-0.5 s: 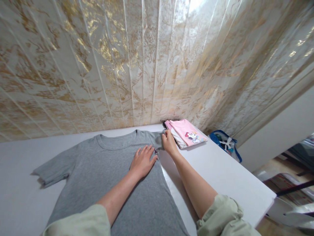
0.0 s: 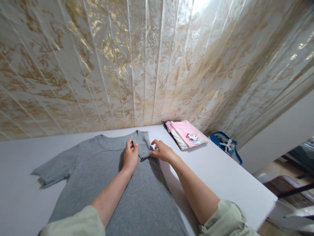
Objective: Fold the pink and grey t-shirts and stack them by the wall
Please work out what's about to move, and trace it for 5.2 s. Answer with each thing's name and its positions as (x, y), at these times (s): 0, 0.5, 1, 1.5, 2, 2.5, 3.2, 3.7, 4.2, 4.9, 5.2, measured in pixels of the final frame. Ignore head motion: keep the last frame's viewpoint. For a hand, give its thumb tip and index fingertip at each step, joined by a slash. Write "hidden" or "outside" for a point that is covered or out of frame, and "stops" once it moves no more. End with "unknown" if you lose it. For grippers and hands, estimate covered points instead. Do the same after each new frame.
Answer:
grey t-shirt: (116, 180) (116, 180) (117, 181) (118, 181) (118, 181) (119, 181) (119, 180) (116, 180) (117, 181) (125, 192) (125, 192)
left hand: (136, 144)/(134, 139) (141, 146)/(142, 148) (138, 146)/(138, 144) (138, 150)/(141, 147) (139, 150)/(140, 146) (137, 150)/(138, 145) (150, 156)/(152, 149) (148, 152)/(150, 151) (154, 158)/(153, 158) (135, 162)/(134, 152) (124, 171)/(122, 157)
right hand: (152, 153)/(152, 146) (158, 146)/(154, 143) (153, 148)/(149, 151) (146, 153)/(147, 143) (145, 141)/(143, 136) (141, 140)/(142, 133) (159, 157)/(158, 148) (160, 154)/(159, 153) (162, 155)/(157, 154) (152, 159)/(150, 151) (139, 155)/(139, 145)

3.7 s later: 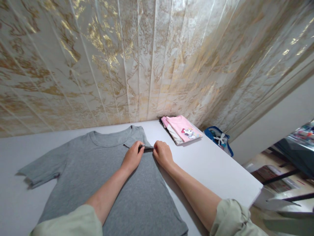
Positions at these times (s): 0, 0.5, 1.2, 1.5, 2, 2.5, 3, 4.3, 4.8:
grey t-shirt: (111, 177) (112, 177) (121, 188) (121, 188) (121, 188) (120, 187) stops
left hand: (144, 148)/(145, 147) (149, 154)/(149, 154) (130, 158)/(128, 148) (118, 168)/(116, 154) (78, 168)/(84, 169) (38, 166)/(35, 168) (18, 163)/(16, 164) (20, 164)/(14, 160) (24, 164)/(24, 166)
right hand: (156, 149)/(154, 149) (157, 150)/(152, 149) (147, 155)/(146, 147) (134, 151)/(134, 141) (76, 160)/(76, 155) (72, 162)/(75, 153) (67, 155)/(76, 144) (57, 166)/(65, 151) (54, 169)/(66, 152)

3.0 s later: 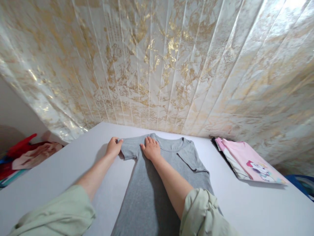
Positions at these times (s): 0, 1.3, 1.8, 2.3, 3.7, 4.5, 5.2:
left hand: (122, 140)/(121, 140) (123, 141)/(120, 137) (124, 142)/(123, 142) (124, 137)/(124, 140) (139, 157)/(140, 150) (138, 162)/(145, 160) (139, 154)/(137, 155)
right hand: (142, 144)/(146, 138) (137, 150)/(141, 141) (136, 151)/(141, 142) (136, 151)/(141, 142) (155, 143)/(149, 140) (156, 148)/(150, 148) (148, 145)/(146, 141)

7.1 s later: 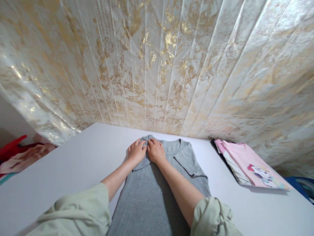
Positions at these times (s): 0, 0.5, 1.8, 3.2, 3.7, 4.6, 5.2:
right hand: (149, 145)/(147, 141) (148, 146)/(148, 141) (148, 140)/(147, 138) (181, 158)/(184, 149) (181, 157)/(184, 149) (189, 172)/(188, 161) (194, 159)/(197, 158)

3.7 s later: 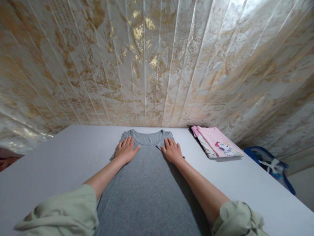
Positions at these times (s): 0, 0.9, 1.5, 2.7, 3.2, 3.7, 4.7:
grey t-shirt: (146, 178) (146, 178) (146, 178) (144, 192) (138, 197) (145, 189) outside
left hand: (138, 146)/(132, 138) (136, 154)/(133, 145) (139, 146)/(140, 147) (156, 175)/(161, 169) (135, 175)/(131, 168) (129, 142)/(127, 142) unknown
right hand: (162, 146)/(165, 139) (168, 157)/(168, 148) (173, 146)/(176, 145) (152, 150)/(150, 144) (158, 146)/(151, 142) (181, 126)/(180, 127) unknown

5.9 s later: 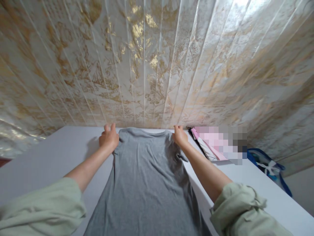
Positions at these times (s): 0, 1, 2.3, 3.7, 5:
grey t-shirt: (147, 178) (149, 183) (143, 182) (141, 189) (143, 197)
left hand: (118, 133)/(116, 125) (124, 150)/(124, 146) (125, 178)/(127, 165) outside outside
right hand: (176, 133)/(174, 128) (181, 152)/(180, 146) (173, 169)/(170, 160) (186, 157)/(183, 152) (147, 155)/(147, 145)

